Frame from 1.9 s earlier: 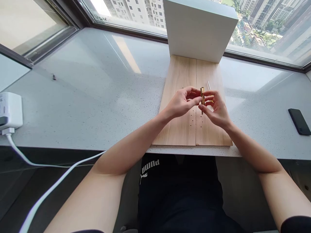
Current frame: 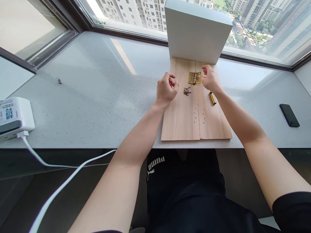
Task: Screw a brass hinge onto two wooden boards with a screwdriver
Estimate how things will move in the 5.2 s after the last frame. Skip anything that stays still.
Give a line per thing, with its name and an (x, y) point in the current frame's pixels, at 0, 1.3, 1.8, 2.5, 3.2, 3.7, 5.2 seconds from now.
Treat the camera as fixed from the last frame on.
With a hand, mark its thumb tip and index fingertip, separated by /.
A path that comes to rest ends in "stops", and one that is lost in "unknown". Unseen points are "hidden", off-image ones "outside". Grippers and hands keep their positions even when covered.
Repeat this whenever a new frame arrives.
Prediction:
light wooden board: (182, 97) (183, 96) (177, 97) (157, 98) (135, 97) (126, 95) (120, 90)
light wooden board: (210, 98) (211, 98) (206, 99) (189, 100) (169, 99) (161, 97) (158, 93)
left hand: (178, 82)/(175, 79) (180, 119)/(171, 104) (173, 121)/(165, 106) (152, 124)/(144, 108) (129, 120)/(119, 106) (118, 118)/(107, 104) (189, 123)/(192, 119)
right hand: (199, 75)/(200, 68) (213, 107)/(216, 99) (205, 111)/(208, 104) (187, 114)/(190, 105) (165, 113)/(168, 104) (154, 111)/(157, 103) (196, 111)/(196, 105)

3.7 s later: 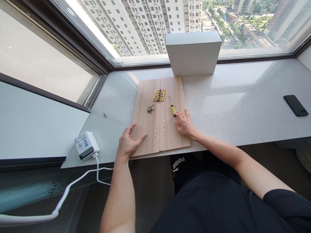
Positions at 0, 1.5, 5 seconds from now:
left hand: (145, 133)/(136, 124) (199, 128)/(202, 124) (212, 118)/(212, 112)
right hand: (170, 123)/(171, 115) (204, 116)/(202, 111) unknown

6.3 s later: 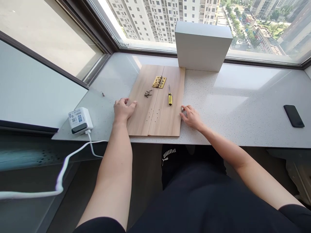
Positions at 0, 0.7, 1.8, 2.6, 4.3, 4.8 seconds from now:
light wooden board: (145, 98) (146, 99) (172, 104) (181, 103) (184, 103) (184, 103)
light wooden board: (170, 99) (171, 100) (197, 105) hidden (209, 104) (209, 104)
left hand: (134, 103)/(130, 101) (136, 103)/(130, 100) (164, 109)/(158, 105) (174, 108)/(168, 103) (178, 107)/(175, 104) (174, 114)/(170, 110)
right hand: (178, 114)/(180, 108) (178, 116)/(179, 110) (203, 120)/(205, 114) unknown

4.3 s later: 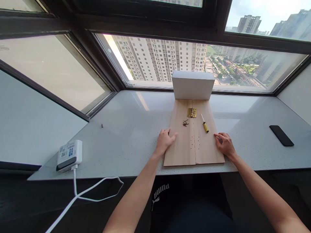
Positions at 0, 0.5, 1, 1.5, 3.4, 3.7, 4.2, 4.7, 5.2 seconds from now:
brass hinge: (192, 113) (192, 113) (192, 113) (192, 113) (192, 114) (191, 112) (194, 120) (196, 124) (193, 123)
left hand: (175, 134)/(172, 131) (171, 141)/(167, 137) (166, 167)/(163, 161) (180, 167)/(177, 151) (191, 116)/(188, 114) (190, 112)/(189, 112) (193, 120)/(190, 119) (195, 126)/(193, 126) (198, 128)/(193, 129)

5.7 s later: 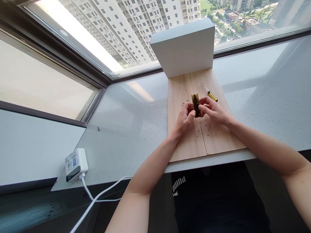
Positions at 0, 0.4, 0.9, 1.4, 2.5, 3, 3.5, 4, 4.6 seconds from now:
brass hinge: (196, 105) (196, 102) (198, 103) (197, 103) (198, 106) (197, 105) (198, 106) (199, 108) (203, 119)
left hand: (196, 110)/(193, 110) (191, 105)/(189, 105) (196, 106)/(194, 106) (201, 108)/(197, 108) (195, 105)/(192, 107) (192, 104)/(189, 105) (196, 106)/(194, 106) (202, 110)/(196, 107) (198, 118)/(192, 119)
right hand: (195, 107)/(198, 105) (199, 101)/(200, 103) (198, 101)/(197, 103) (197, 104)/(197, 103) (199, 101)/(200, 102) (200, 98)/(202, 102) (199, 102)/(200, 101) (196, 107)/(198, 103) (203, 115)/(201, 110)

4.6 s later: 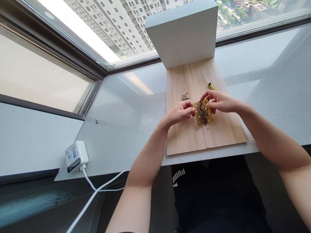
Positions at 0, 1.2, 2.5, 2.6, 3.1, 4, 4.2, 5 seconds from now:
brass hinge: (203, 112) (204, 122) stops
left hand: (197, 111)/(191, 111) (204, 138)/(200, 115) (204, 132)/(199, 114) stops
right hand: (203, 108)/(201, 102) (207, 115)/(205, 111) (208, 112)/(202, 109) stops

